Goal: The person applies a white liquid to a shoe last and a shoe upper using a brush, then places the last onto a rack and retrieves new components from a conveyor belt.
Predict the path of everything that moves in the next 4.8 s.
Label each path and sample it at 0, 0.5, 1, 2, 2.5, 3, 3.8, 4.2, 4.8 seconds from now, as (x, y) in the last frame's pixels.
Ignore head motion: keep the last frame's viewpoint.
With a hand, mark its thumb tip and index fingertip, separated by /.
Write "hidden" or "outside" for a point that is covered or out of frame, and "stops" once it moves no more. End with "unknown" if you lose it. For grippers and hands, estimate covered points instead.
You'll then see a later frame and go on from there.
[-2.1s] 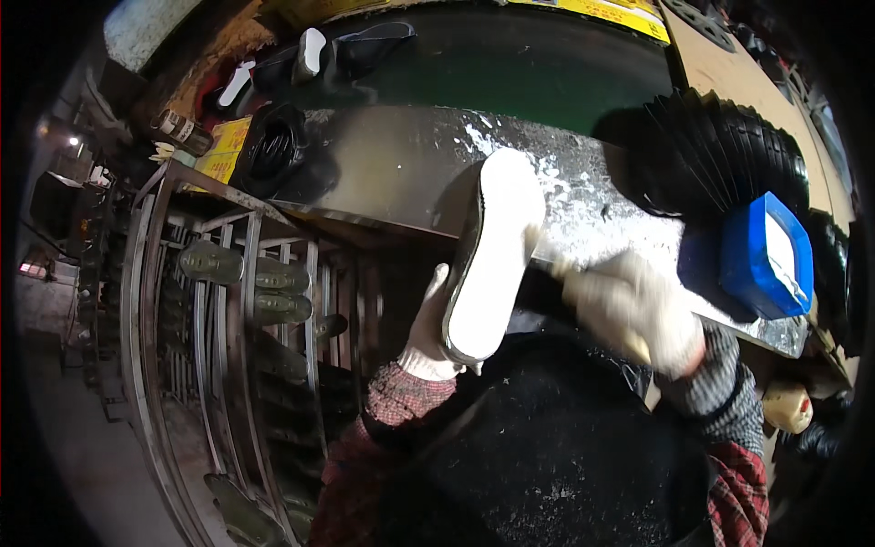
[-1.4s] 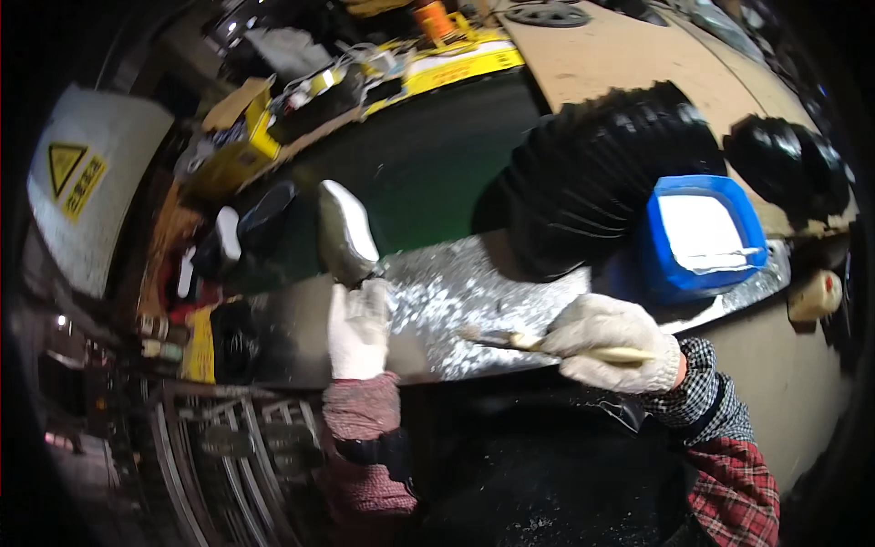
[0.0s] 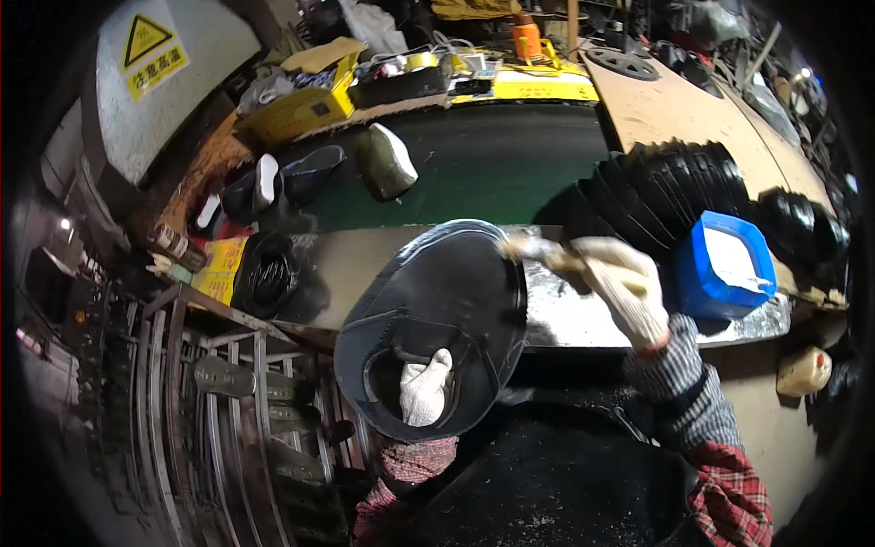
wooden-handled brush: (563, 260) (449, 409) (614, 335) (640, 267) (610, 318) (608, 315) (702, 246) (762, 263) (549, 281)
black shoe upper: (435, 325) (494, 278) (486, 290) (543, 341) (497, 262) (401, 166) stops
green shoe last with white sole: (224, 376) (224, 376) (224, 376) (224, 376) (224, 376) (224, 376) (321, 390) (492, 321) (492, 354)
left hand: (451, 366)/(451, 343) (487, 316)/(491, 310) (500, 335)/(489, 318) (541, 353)/(542, 343) (476, 268)/(485, 278) (380, 237)/(363, 230) (293, 457)/(310, 422) (424, 364)/(458, 343) (446, 389)/(503, 387)
right hand: (585, 274)/(574, 257) (456, 436)/(443, 391) (639, 340)/(630, 323) (636, 285)/(629, 260) (633, 329)/(623, 323) (632, 318)/(628, 312) (725, 276)/(716, 262) (761, 251)/(763, 255) (555, 308)/(551, 290)

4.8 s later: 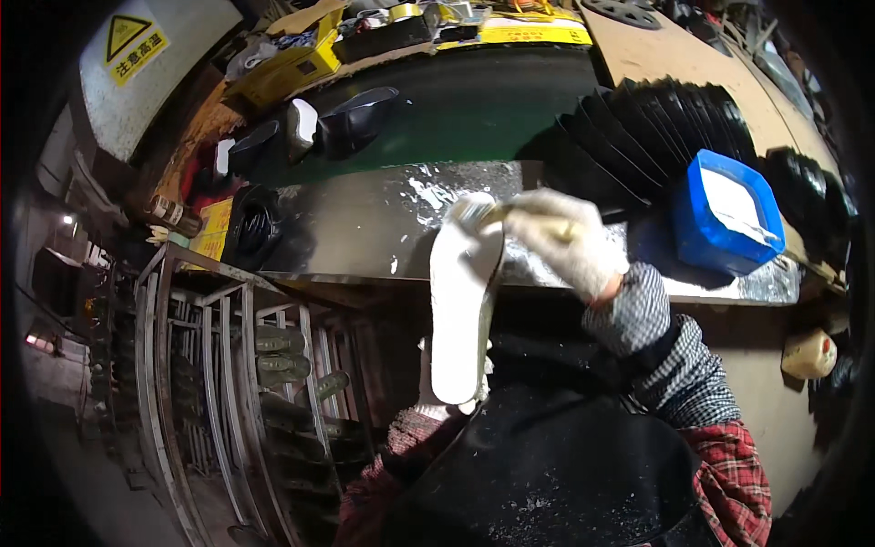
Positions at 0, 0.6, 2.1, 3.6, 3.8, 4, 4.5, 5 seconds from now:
wooden-handled brush: (509, 215) (485, 282) (635, 244) (553, 262) (468, 189) (448, 370) (641, 194) (582, 276)
green shoe last with white sole: (463, 298) (488, 298) (388, 168) (346, 117) stops
black shoe upper: (581, 171) (581, 171) (581, 171) (409, 269) (454, 270) (464, 226) (444, 250) (418, 165)
left hand: (421, 336)/(480, 334) (428, 334)/(483, 324) (359, 208)/(387, 209) (421, 290)/(440, 297) (458, 283)/(478, 295) (441, 263)/(457, 277) (442, 286)/(447, 278) (445, 199)/(434, 194)
right hand: (515, 242)/(513, 225) (493, 288)/(493, 267) (647, 289)/(653, 255) (583, 264)/(576, 260) (496, 207)/(481, 184) (485, 398)/(467, 363) (651, 226)/(646, 204) (608, 299)/(606, 281)

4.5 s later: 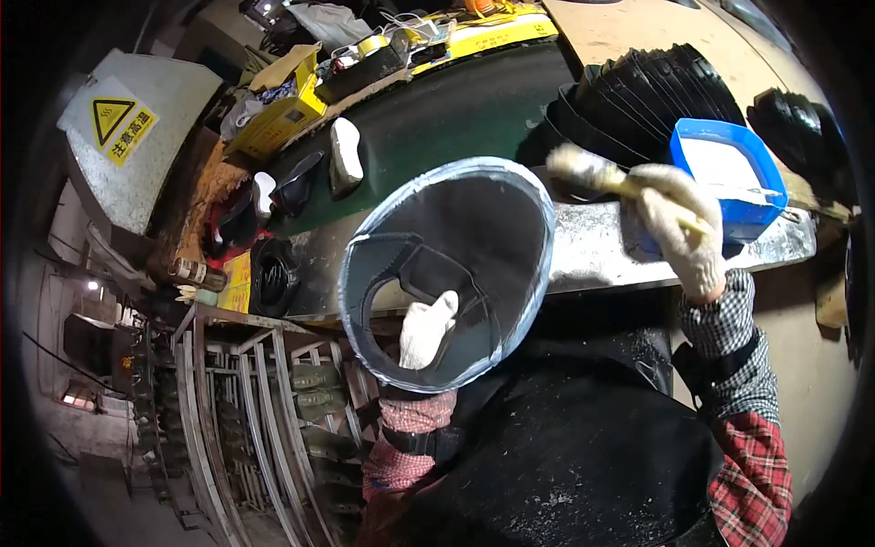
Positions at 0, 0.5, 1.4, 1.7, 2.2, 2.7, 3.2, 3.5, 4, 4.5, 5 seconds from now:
wooden-handled brush: (622, 185) (586, 277) (499, 307) (539, 292) (575, 283) (603, 178) (769, 182) (705, 220) (513, 327) (480, 291) (508, 357)
black shoe upper: (447, 273) (412, 194) (342, 161) stops
green shoe last with white sole: hidden hidden outside outside (258, 420) (296, 405) (464, 306) (456, 328) (486, 316) (487, 304) (482, 317)
green shoe last with white sole: hidden hidden hidden hidden (242, 388) (245, 361) stops
left hand: (450, 308)/(456, 300) (442, 223)/(432, 219) outside outside (233, 425)/(239, 409) (295, 396)/(278, 361) (424, 342)/(495, 297) (424, 357)/(483, 364) (442, 351)/(491, 339) (438, 340)/(488, 323) (437, 347)/(483, 339)
right hand: (638, 217)/(630, 194) (615, 296)/(612, 278) (541, 298)/(534, 282) (572, 291)/(565, 278) (606, 281)/(605, 274) (650, 209)/(644, 177) (779, 169)/(778, 174) (735, 227)/(724, 214) (532, 273)/(521, 263) (493, 315)/(497, 314) (551, 342)/(538, 324)

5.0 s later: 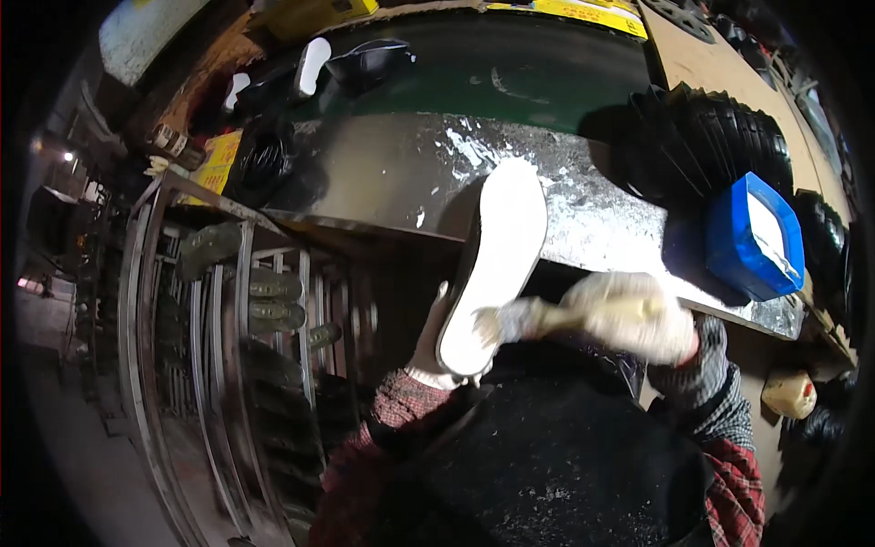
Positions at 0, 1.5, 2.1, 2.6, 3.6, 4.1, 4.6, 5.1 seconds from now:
wooden-handled brush: (550, 319) (833, 267) (823, 294) (802, 291) (487, 252) (658, 314) (648, 275) (616, 259)
green shoe last with white sole: (495, 267) (364, 38) stops
black shoe upper: (637, 153) (637, 153) (606, 153) (417, 265) (538, 179) (550, 203) (520, 160) (436, 31)
left hand: (443, 284)/(497, 290) (599, 125)/(607, 147) (528, 101)/(547, 117) (421, 302)/(428, 291) (514, 240)/(520, 236) (514, 211)/(496, 238) (485, 181)/(496, 171) (302, 193)/(267, 194)
right hand: (604, 317)/(590, 294) (828, 286)/(832, 268) (816, 315)/(822, 298) (802, 285)/(804, 288) (499, 313)/(481, 239) (694, 319)/(689, 303) (653, 297)/(659, 271) (637, 275)/(637, 263)

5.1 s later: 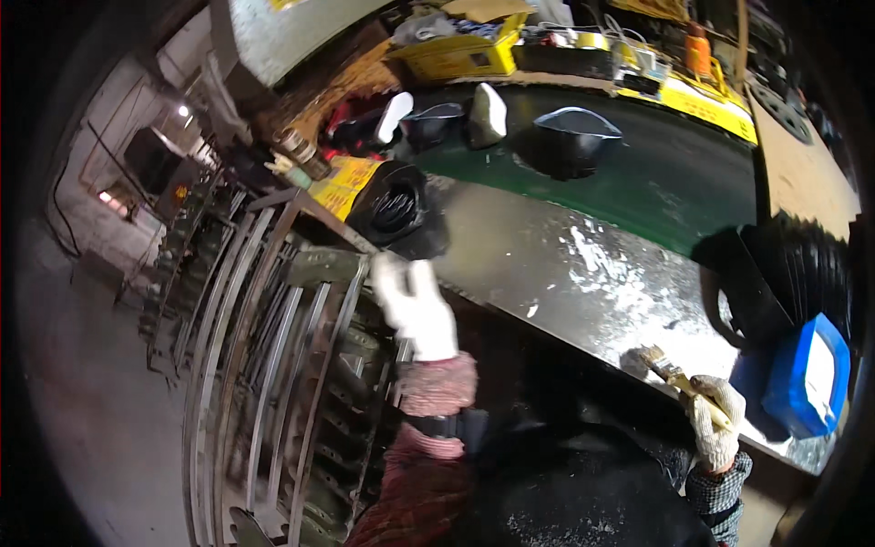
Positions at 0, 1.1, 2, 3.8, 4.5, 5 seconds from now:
wooden-handled brush: (681, 383) hidden (689, 309) (649, 374) (785, 458) (834, 399)
green shoe last with white sole: (325, 267) (490, 293) (581, 361) (540, 305) (563, 119) (563, 119)
black shoe upper: (745, 287) (745, 287) (745, 287) (745, 287) (740, 281) (609, 313)
left hand: (421, 262)/(386, 253) (432, 378)/(455, 346) (524, 379)/(581, 405) (506, 329)/(556, 377) (723, 230)/(733, 250) (582, 303)/(603, 301)

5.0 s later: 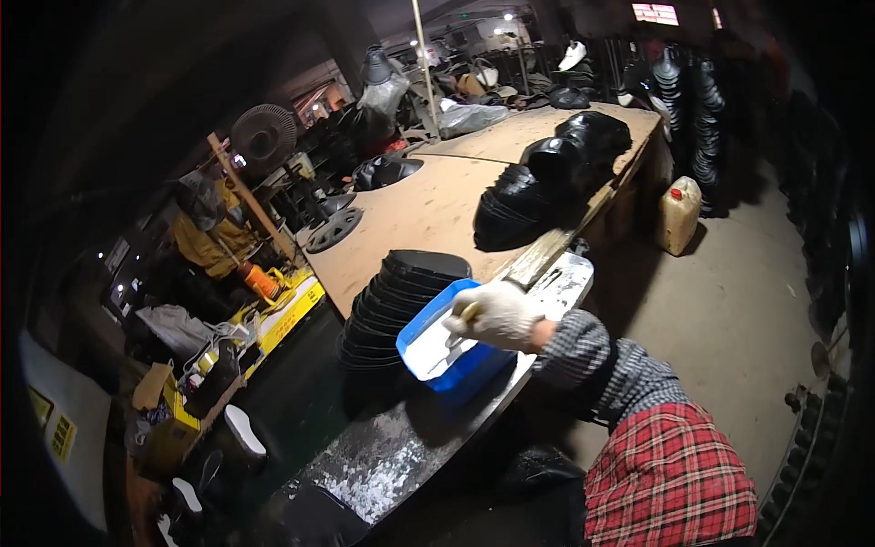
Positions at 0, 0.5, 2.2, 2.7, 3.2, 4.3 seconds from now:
wooden-handled brush: (462, 323) (386, 411) (378, 484) (415, 469) outside (405, 491)
black shoe upper: (323, 517) outside (331, 541) (236, 468) stops
left hand: (302, 530)/(319, 515) outside outside/(338, 535) (270, 481)/(265, 475) unknown
right hand: (451, 325)/(460, 319) (402, 420)/(394, 404) (406, 487)/(392, 482) (434, 469)/(425, 456) outside/(384, 543) (416, 483)/(417, 470)

